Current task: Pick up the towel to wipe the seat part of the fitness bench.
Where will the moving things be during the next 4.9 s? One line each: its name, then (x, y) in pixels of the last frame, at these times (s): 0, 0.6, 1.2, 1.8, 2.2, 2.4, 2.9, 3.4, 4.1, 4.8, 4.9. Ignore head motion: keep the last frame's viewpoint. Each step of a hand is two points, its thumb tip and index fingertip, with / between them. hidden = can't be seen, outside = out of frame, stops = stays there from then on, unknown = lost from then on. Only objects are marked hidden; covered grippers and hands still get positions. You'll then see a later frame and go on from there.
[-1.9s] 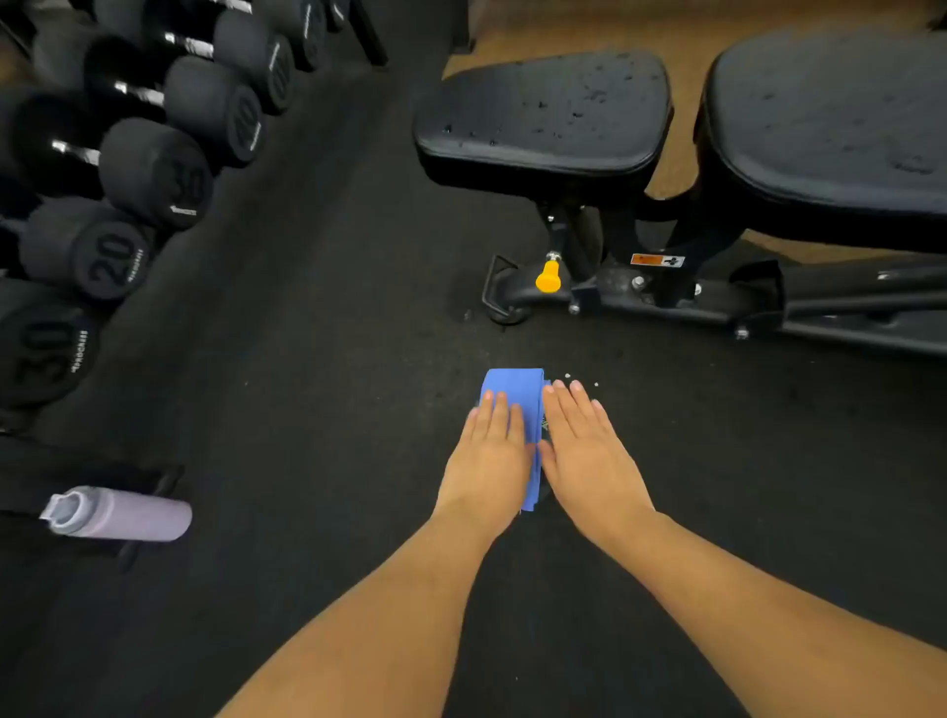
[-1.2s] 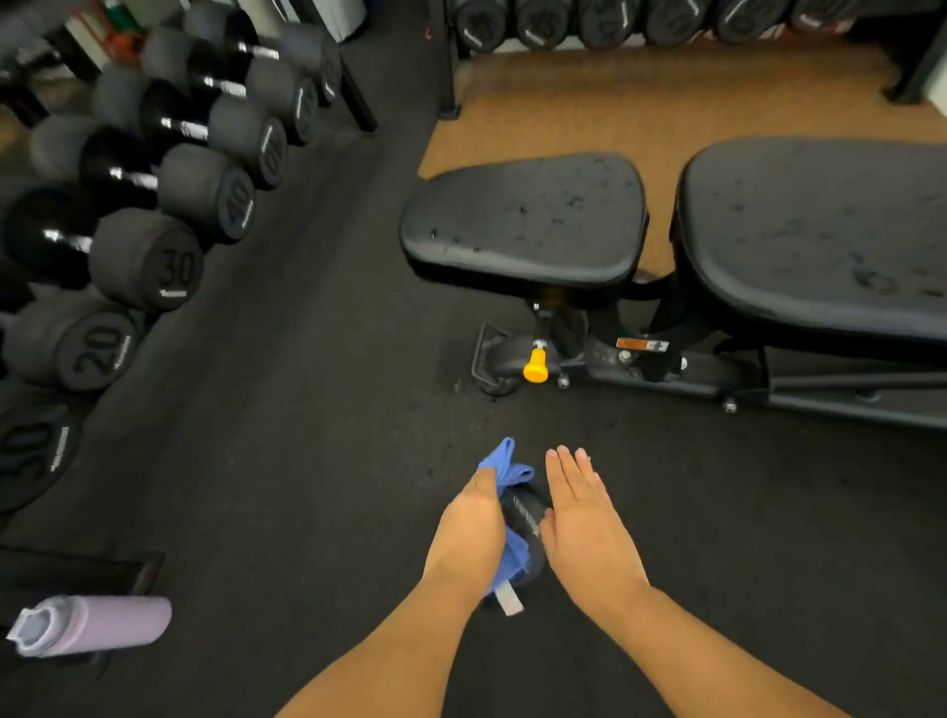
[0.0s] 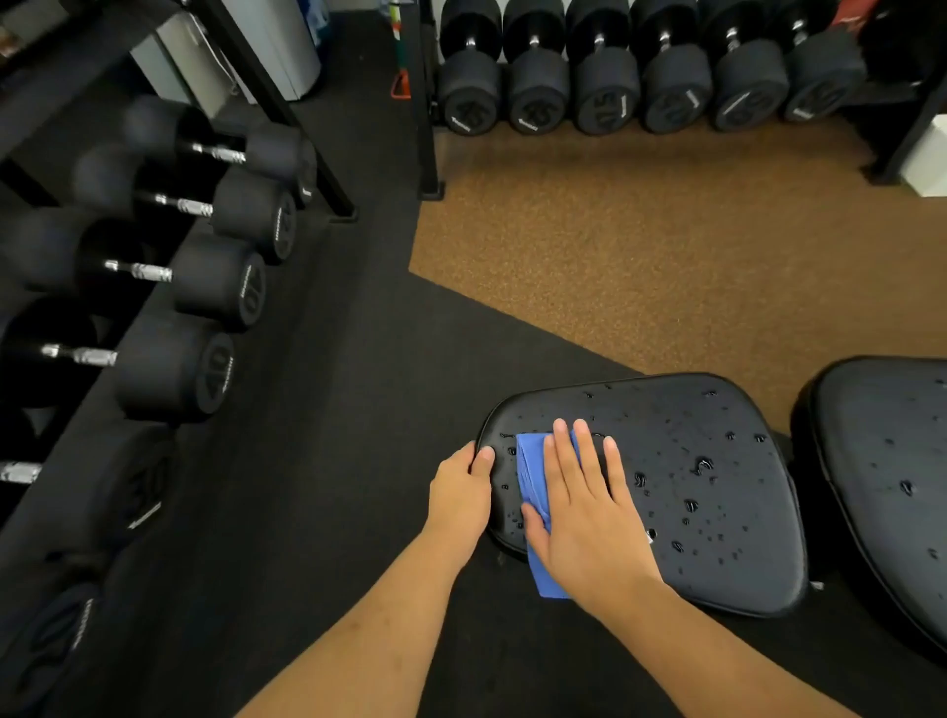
blue folded towel: (553, 512) (534, 442) (523, 499) (519, 480) (512, 487) (519, 512) (516, 530) (537, 520) (542, 532) (519, 498) (507, 460)
left hand: (485, 448)/(505, 460) (485, 448)/(506, 441) (478, 470)/(495, 475) (498, 486)/(477, 451) (432, 498)/(447, 484) (500, 458)/(483, 461) (480, 604)/(488, 485) (466, 429)/(472, 416) (487, 443)/(480, 421) (455, 432)/(487, 443) (452, 432)/(481, 444)
right hand: (531, 501)/(560, 438) (499, 422)/(521, 373) (481, 492)/(497, 427) (547, 449)/(500, 401) (490, 455)/(510, 407) (489, 521)/(507, 459) (473, 480)/(507, 426) (500, 509)/(520, 457) (502, 514)/(518, 455) (481, 457)/(503, 405) (471, 423)/(494, 378)

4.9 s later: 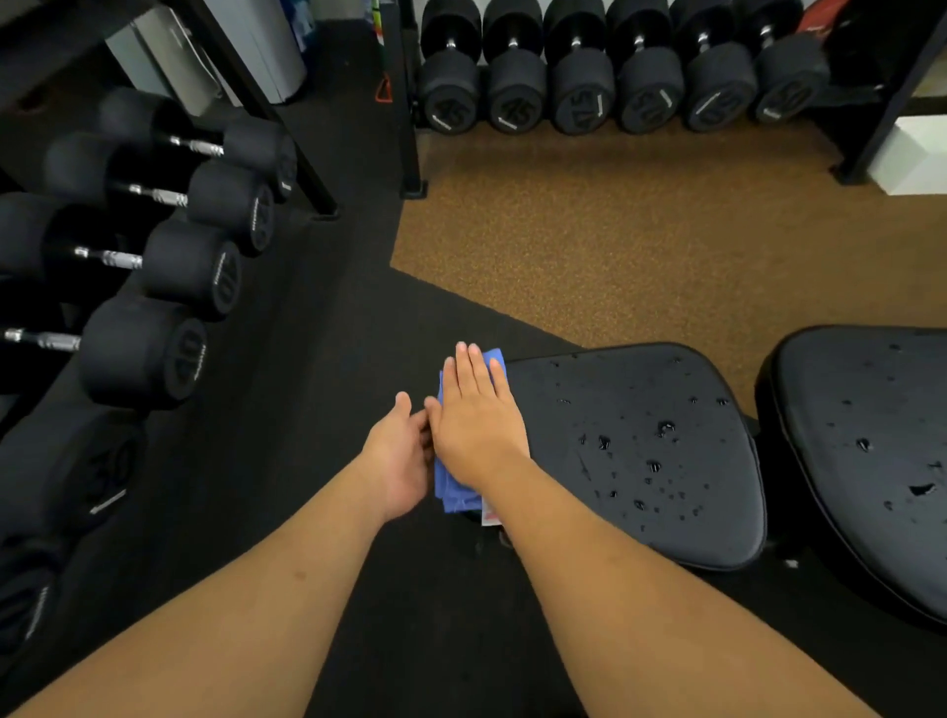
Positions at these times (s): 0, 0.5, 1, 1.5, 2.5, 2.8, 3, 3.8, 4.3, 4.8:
blue folded towel: (472, 431) (513, 429) (528, 416) (533, 432) (558, 482) (553, 411) (569, 499) (570, 475) stops
left hand: (416, 403)/(448, 418) (445, 408)/(444, 397) (473, 394)/(467, 353) (483, 402)/(482, 357) (470, 410)/(483, 363) (494, 396)/(483, 364) (496, 399)/(484, 367) (495, 398)/(484, 366) (492, 409)/(483, 374) (491, 414)/(482, 377)
right hand: (436, 394)/(460, 351) (479, 394)/(503, 350) (502, 377)/(524, 337) (508, 393)/(526, 351) (527, 453)/(545, 401) (529, 381)/(549, 339) (535, 477)/(552, 424) (542, 443)/(557, 389) (538, 446)/(553, 393) (532, 453)/(557, 399)

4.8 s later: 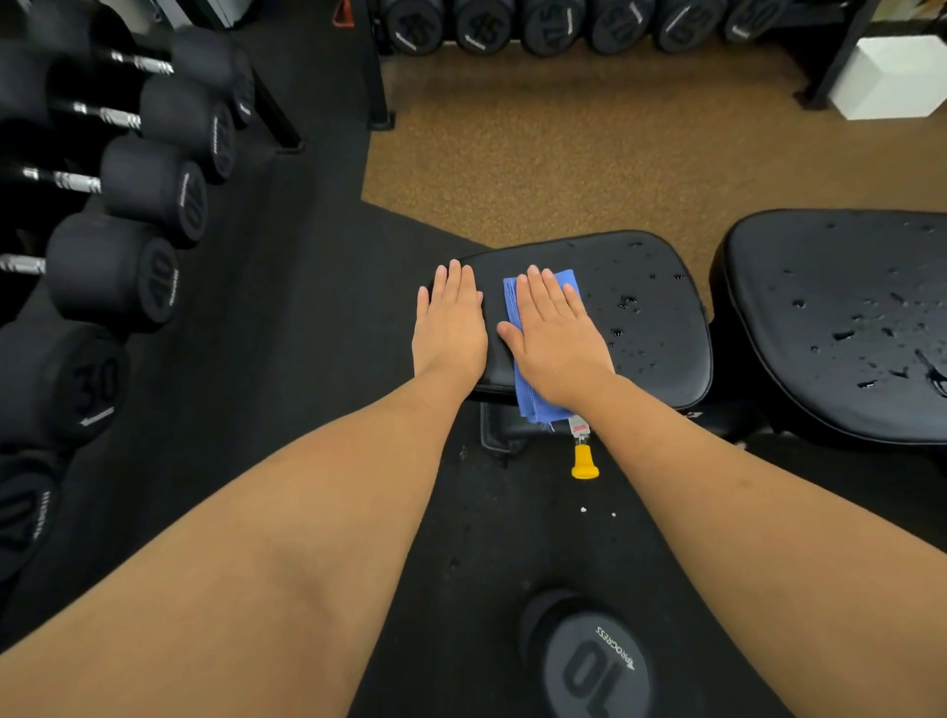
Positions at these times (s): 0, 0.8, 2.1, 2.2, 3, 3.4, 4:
blue folded towel: (545, 346) (558, 342) (558, 306) (559, 290) (582, 342) (587, 309) (609, 347)
left hand: (469, 295)/(459, 264) (467, 297)/(458, 263) (505, 282)/(500, 256) (505, 281)/(499, 254) (517, 283)/(496, 248) (521, 282)/(496, 247) (506, 281)/(493, 250)
right hand: (507, 323)/(529, 276) (516, 314)/(541, 267) (525, 281)/(546, 240) (526, 267)/(548, 228) (551, 316)/(568, 271) (558, 289)/(575, 250) (576, 321)/(592, 275)

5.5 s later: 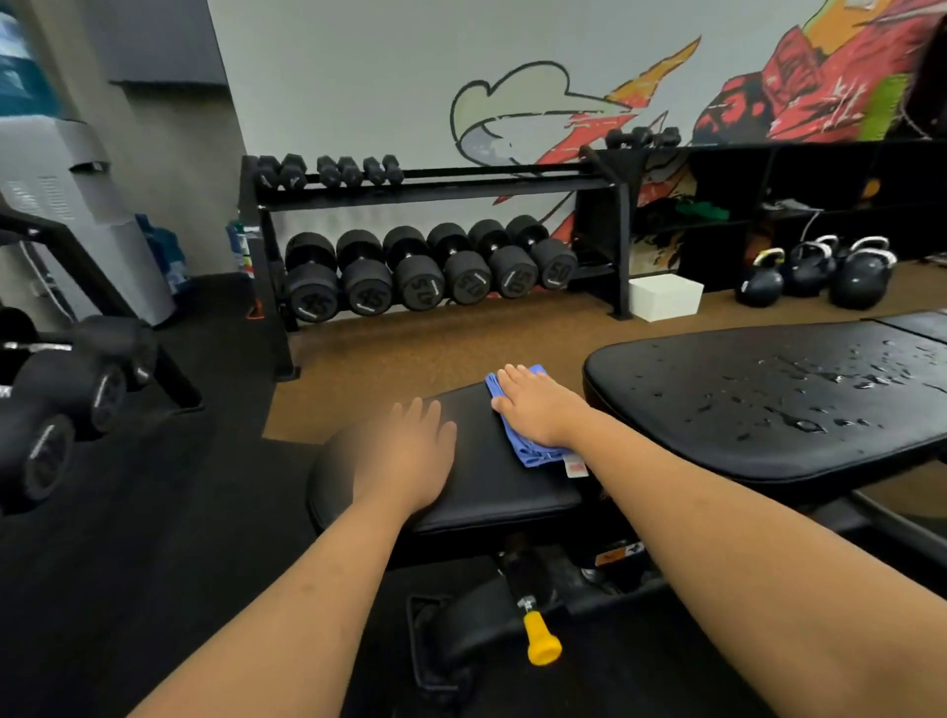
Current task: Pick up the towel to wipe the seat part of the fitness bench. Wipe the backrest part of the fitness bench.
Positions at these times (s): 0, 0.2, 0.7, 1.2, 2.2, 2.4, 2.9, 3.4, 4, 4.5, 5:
blue folded towel: (531, 416) (557, 454) (562, 456) (543, 424) (574, 432) (642, 408) (705, 448) (652, 412) (692, 441) (682, 423) (699, 420)
left hand: (449, 422)/(435, 396) (451, 426)/(437, 399) (453, 423)/(438, 400) (506, 399)/(505, 385) (493, 400)/(495, 372) (492, 404)/(495, 379) (618, 397)/(615, 377) (604, 402)/(594, 391) (612, 394)/(599, 388) (614, 390)/(602, 392) (605, 391)/(591, 399)
right hand: (499, 398)/(509, 376) (519, 430)/(528, 395) (521, 432)/(528, 397) (515, 400)/(511, 370) (562, 399)/(557, 392) (622, 356)/(607, 328) (666, 423)/(653, 390) (625, 391)/(617, 365) (660, 416)/(648, 382) (654, 402)/(643, 373) (674, 400)/(659, 374)

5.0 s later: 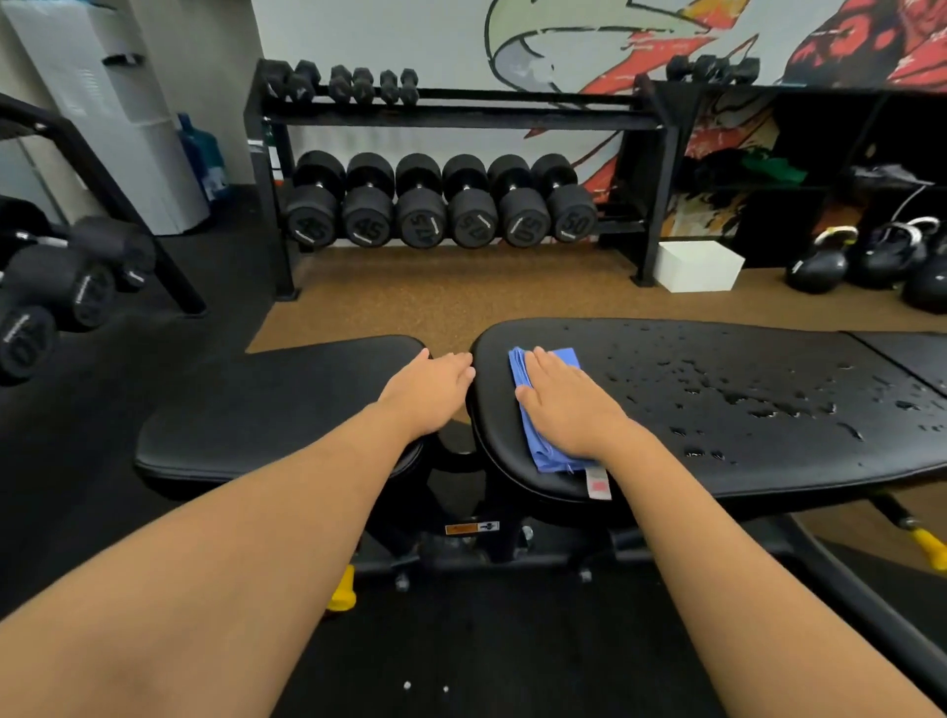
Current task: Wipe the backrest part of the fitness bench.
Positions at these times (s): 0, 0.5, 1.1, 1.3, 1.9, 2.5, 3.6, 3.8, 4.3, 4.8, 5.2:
blue folded towel: (553, 410) (557, 430) (551, 426) (539, 377) (547, 353) (551, 352) (563, 366) (591, 431) (587, 388) (577, 353) (583, 348)
left hand: (460, 364)/(459, 370) (484, 360)/(466, 359) (477, 348)/(472, 363) (484, 348)/(472, 355) (494, 345)/(466, 349) (487, 347)/(465, 351) (513, 345)/(484, 327) (512, 351)/(489, 330) (518, 354)/(524, 329) (546, 353)/(525, 329) (547, 354)/(526, 325)
right hand: (525, 386)/(533, 355) (527, 401)/(534, 361) (520, 398)/(527, 360) (512, 352)/(521, 324) (525, 330)/(533, 310) (531, 330)/(539, 314) (540, 346)/(545, 318) (563, 402)/(568, 363) (560, 367)/(565, 335) (555, 332)/(564, 315) (560, 327)/(564, 304)

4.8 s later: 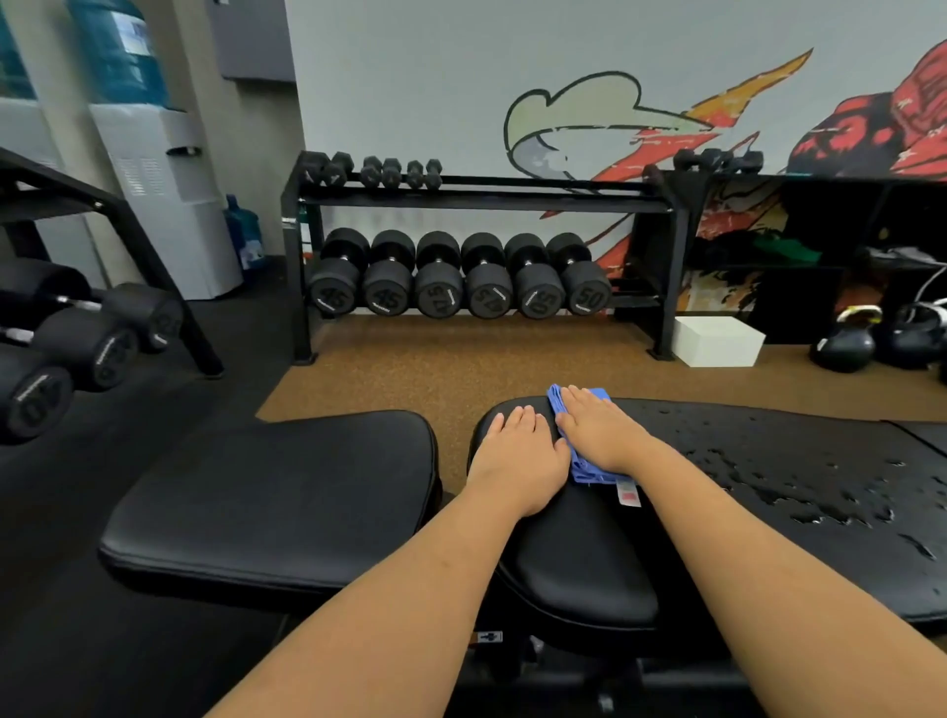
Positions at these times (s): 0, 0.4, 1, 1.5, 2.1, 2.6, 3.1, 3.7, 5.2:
blue folded towel: (590, 435) (597, 431) (605, 460) (626, 488) (631, 479) (646, 496) (649, 500) (645, 482) (634, 441)
left hand: (555, 436)/(534, 409) (556, 437)/(535, 404) (550, 433)/(534, 402) (553, 435)/(534, 405) (554, 438)/(535, 406) (559, 441)/(537, 411) (568, 447)/(540, 412) (571, 445)/(540, 409) (580, 450)/(553, 414)
right hand: (566, 413)/(576, 393) (571, 407)/(576, 382) (577, 440)/(583, 406) (596, 463)/(598, 425) (595, 456)/(606, 421) (613, 470)/(619, 430) (616, 471)/(616, 432) (605, 457)/(619, 416) (603, 421)/(612, 393)

